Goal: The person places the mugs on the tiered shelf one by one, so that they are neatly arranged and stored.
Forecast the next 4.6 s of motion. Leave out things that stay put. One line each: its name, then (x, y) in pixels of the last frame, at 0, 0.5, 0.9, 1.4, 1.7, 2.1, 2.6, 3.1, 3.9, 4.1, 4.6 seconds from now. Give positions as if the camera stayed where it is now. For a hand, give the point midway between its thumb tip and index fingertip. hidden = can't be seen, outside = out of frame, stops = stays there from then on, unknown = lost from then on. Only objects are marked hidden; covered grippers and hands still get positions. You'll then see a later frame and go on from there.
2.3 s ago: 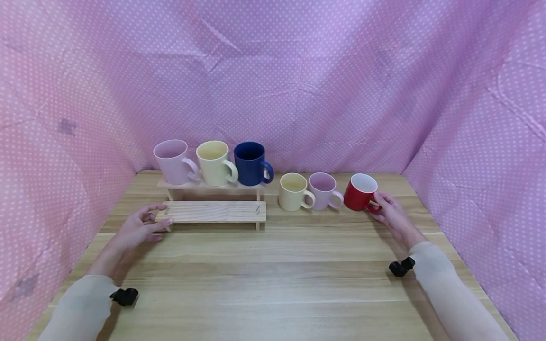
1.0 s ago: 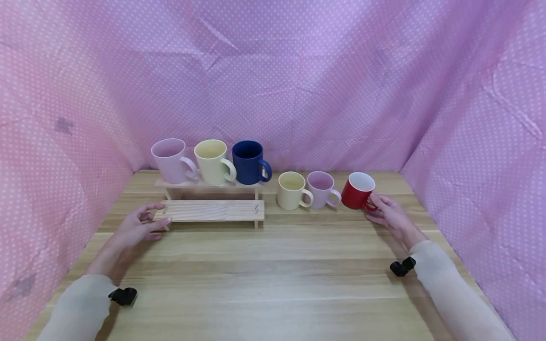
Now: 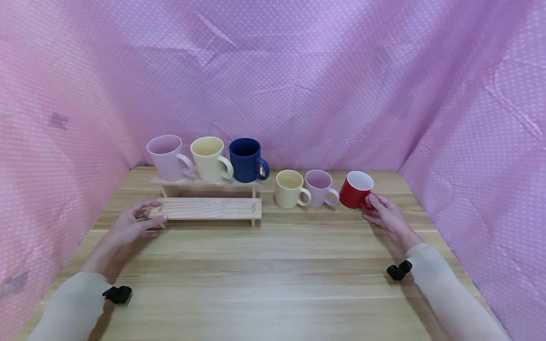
red mug with white interior: (356, 189) (357, 190) (362, 185) (350, 185) (324, 195) (294, 198) (244, 201) (197, 200) (169, 198) stops
right hand: (368, 198) (369, 196) (377, 193) (367, 192) (343, 201) (311, 203) (259, 206) (210, 206) (175, 205) stops

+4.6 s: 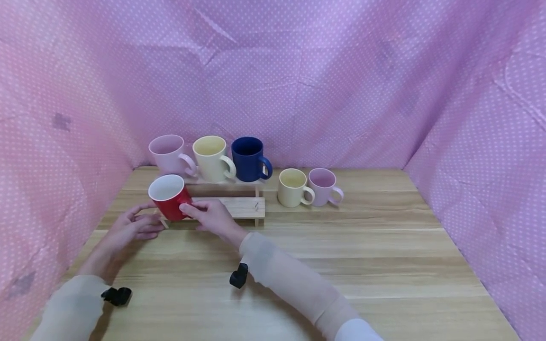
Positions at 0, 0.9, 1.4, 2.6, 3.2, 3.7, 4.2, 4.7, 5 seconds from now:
right hand: (175, 208) (177, 209) (198, 217) (334, 185) (334, 187) (332, 192) stops

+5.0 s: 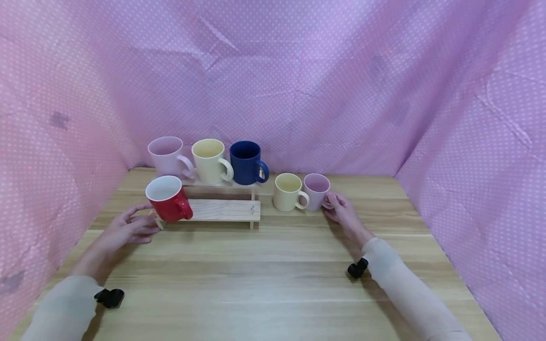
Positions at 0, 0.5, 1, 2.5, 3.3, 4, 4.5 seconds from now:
pink mug: (316, 191) (317, 192) (322, 202) (226, 202) (207, 199) stops
right hand: (326, 197) (326, 200) (332, 213) (241, 210) (219, 207) stops

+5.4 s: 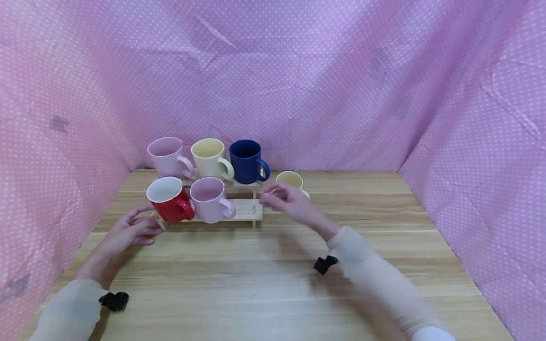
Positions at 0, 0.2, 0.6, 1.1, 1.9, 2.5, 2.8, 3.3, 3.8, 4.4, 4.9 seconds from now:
pale yellow mug: (289, 183) (289, 183) (289, 183) (289, 183) (288, 191) (288, 194) (288, 198) (289, 203) (289, 205) (281, 206) (260, 203)
right hand: (262, 197) (293, 187) (310, 194) (305, 199) (301, 201) (300, 205) (300, 212) (301, 216) (301, 216) (298, 217) (278, 212)

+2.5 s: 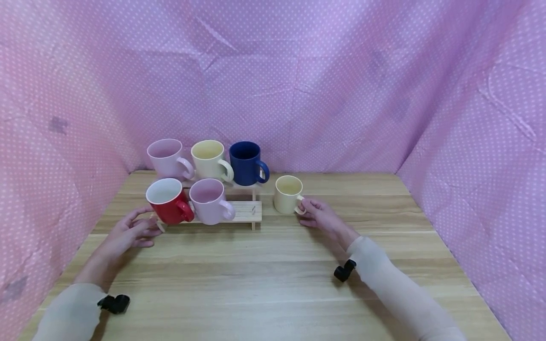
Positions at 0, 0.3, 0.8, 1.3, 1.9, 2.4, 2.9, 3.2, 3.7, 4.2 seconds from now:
pale yellow mug: (288, 195) (288, 199) (289, 204) (289, 205) (281, 206) (261, 203) (246, 201) stops
right hand: (300, 207) (300, 213) (300, 217) (300, 217) (297, 218) (278, 213) (262, 210) stops

